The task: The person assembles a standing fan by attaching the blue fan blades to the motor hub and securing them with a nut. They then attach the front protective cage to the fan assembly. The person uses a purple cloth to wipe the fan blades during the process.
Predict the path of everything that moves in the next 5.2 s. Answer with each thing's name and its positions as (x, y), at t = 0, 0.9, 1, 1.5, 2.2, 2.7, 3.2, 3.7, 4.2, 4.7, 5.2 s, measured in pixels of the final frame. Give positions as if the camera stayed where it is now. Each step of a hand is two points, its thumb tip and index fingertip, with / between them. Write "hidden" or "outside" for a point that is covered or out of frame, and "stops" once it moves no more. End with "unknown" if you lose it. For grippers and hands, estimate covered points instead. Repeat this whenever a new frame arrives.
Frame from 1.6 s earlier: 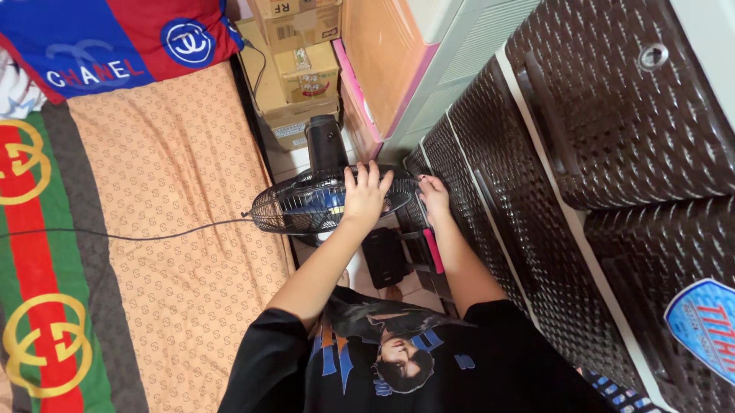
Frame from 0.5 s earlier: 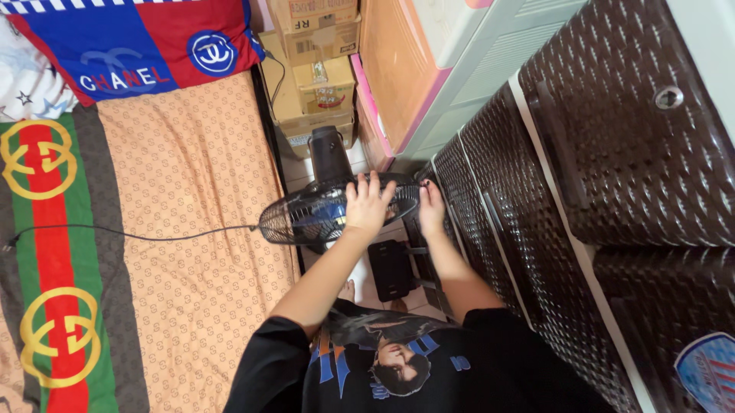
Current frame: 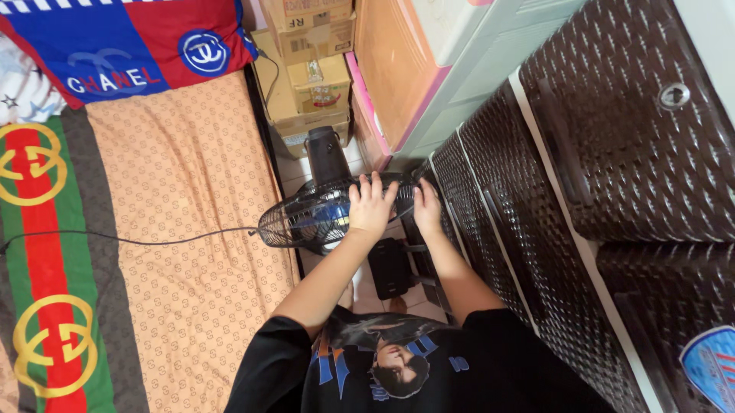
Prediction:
black standing fan with blue blades: (333, 209) (336, 207) (335, 205) (341, 210) (339, 217) (329, 211) (328, 211) (332, 207) (341, 206) (364, 191) (339, 206)
left hand: (391, 214)/(394, 180) (393, 215)/(395, 184) (391, 215)/(394, 183) (400, 217)/(403, 181) (249, 228)/(263, 220) (251, 220)/(264, 217) (253, 221)/(263, 218) (264, 218)/(270, 217) (275, 233)/(275, 225) (281, 231)/(278, 225) (288, 237)/(284, 232)
right hand: (416, 187)/(422, 176) (424, 182)/(417, 184) (422, 183)/(417, 184) (426, 176)/(424, 175) (291, 225)/(289, 200) (286, 221)/(285, 198) (285, 220)/(284, 199) (288, 220)/(286, 196) (298, 223)/(289, 205) (280, 243)/(288, 230) (268, 234)/(289, 240)

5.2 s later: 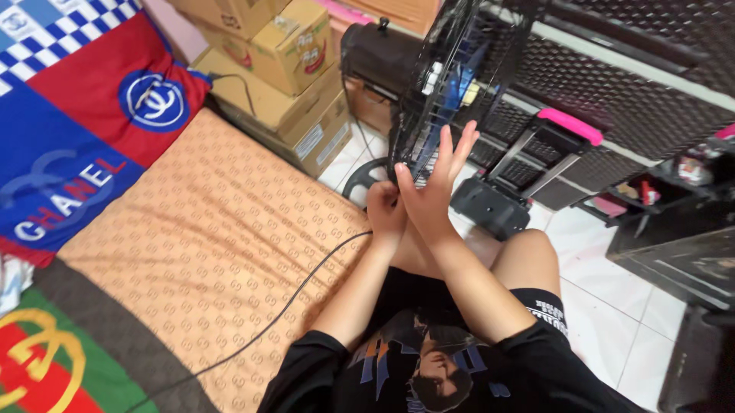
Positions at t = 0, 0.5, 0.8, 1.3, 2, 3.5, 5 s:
black standing fan with blue blades: (446, 86) (450, 77) (446, 76) (451, 84) (450, 86) (428, 95) (412, 96)
left hand: (405, 192)/(396, 191) (406, 192)/(398, 191) (405, 192)/(397, 191) (406, 190)/(400, 190) (410, 191)/(401, 188) (338, 178)/(336, 176) (545, 35)/outside
right hand: (400, 166)/(446, 129) (404, 165)/(434, 135) (403, 166)/(424, 142) (411, 169)/(432, 136) (409, 165)/(430, 139) (509, 157)/(504, 153) (492, 103)/(481, 92)

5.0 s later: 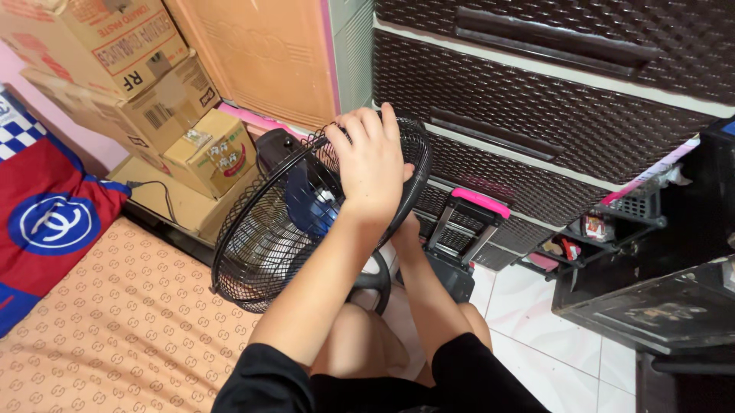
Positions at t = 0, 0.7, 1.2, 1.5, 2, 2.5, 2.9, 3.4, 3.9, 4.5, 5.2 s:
black standing fan with blue blades: (318, 206) (314, 204) (320, 206) (319, 207) (355, 212) (352, 191) (358, 190) (363, 192) (364, 193) (355, 197) (357, 203)
left hand: (405, 169)/(381, 103) (400, 159)/(377, 101) (379, 128)/(368, 103) (379, 127)/(365, 104) (441, 276)/(451, 259) (300, 284)/(303, 274) (305, 285)/(302, 278) (306, 292)/(305, 286) (280, 257)/(306, 264) (321, 252)/(339, 267) (326, 229)/(341, 226)
right hand: (401, 201)/(391, 190) (382, 206)/(384, 188) (387, 186)/(379, 178) (391, 188)/(381, 181) (379, 231)/(364, 227) (364, 255)/(349, 253) (353, 251)/(338, 248) (359, 242)/(340, 237) (367, 243)/(346, 242) (349, 133)/(339, 113) (335, 143)/(332, 131)

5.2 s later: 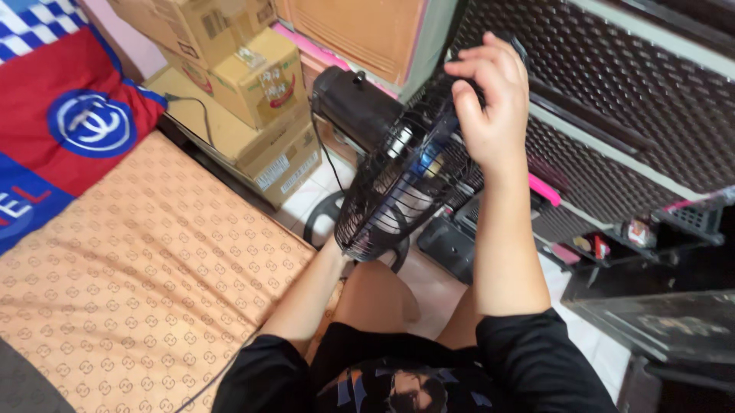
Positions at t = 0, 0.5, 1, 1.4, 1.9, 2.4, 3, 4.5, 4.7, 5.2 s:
black standing fan with blue blades: (419, 158) (416, 155) (418, 154) (420, 147) (419, 144) (407, 153) stops
black power cord: (224, 367) (224, 367) (224, 367) (224, 367) (224, 367) (224, 367) (224, 367) (272, 7) outside (203, 88)
left hand: (379, 180)/(397, 180) (358, 215)/(370, 208) (354, 223)/(366, 222) (346, 216)/(360, 211) (345, 212)/(360, 210) (345, 235)/(353, 234) (300, 217)/(304, 213) (253, 52)/(259, 55) (279, 72)/(280, 64) (278, 163)/(284, 168)
right hand: (457, 86)/(456, 72) (461, 79)/(457, 65) (461, 84)/(455, 68) (460, 82)/(456, 66) (458, 77)/(456, 60) (494, 73)/(483, 39) (454, 211)/(447, 213) (299, 131)/(300, 152) outside/(282, 29) outside/(338, 1)

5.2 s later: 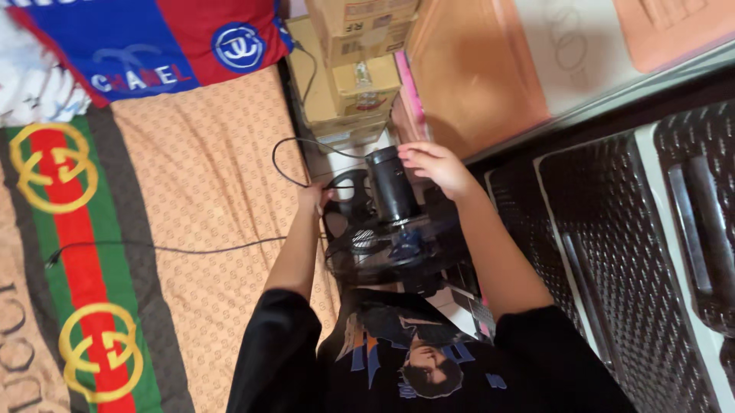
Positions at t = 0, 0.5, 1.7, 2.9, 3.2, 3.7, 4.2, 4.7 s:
black power cord: (293, 178) (362, 117) (438, 140) (434, 301) (420, 313) (375, 311) (400, 342) (440, 323)
left hand: (326, 174)/(329, 177) (364, 131)/(368, 132) (354, 199)/(359, 195) (434, 360)/(435, 327) (413, 369)/(395, 335) (383, 373)/(386, 372) (398, 410)/(399, 370) (446, 405)/(443, 401)
right hand: (411, 153)/(401, 150) (437, 166)/(434, 163) (498, 215)/(500, 213) (449, 322)/(443, 322) (431, 341)/(424, 340) (389, 368)/(375, 354) (435, 398)/outside (504, 358)/(460, 344)

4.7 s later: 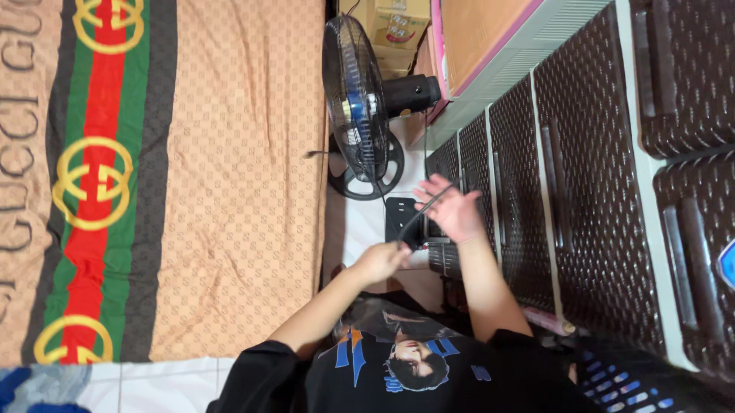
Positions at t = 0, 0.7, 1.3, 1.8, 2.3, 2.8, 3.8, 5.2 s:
black power cord: (416, 220) (399, 233) (379, 240) (356, 220) (349, 244) (349, 244) (349, 244) hidden
left hand: (406, 251)/(404, 255) (429, 236)/(437, 244) (334, 244)/(323, 240) (339, 254)/(330, 247) (339, 286)/(328, 276) (333, 267)/(321, 258) outside outside
right hand: (469, 187)/(433, 179) (422, 271)/(425, 277) (389, 225)/(384, 234) (366, 223)/(365, 219) (355, 262)/(349, 262) (374, 231)/(367, 231) (234, 397)/(241, 399) outside

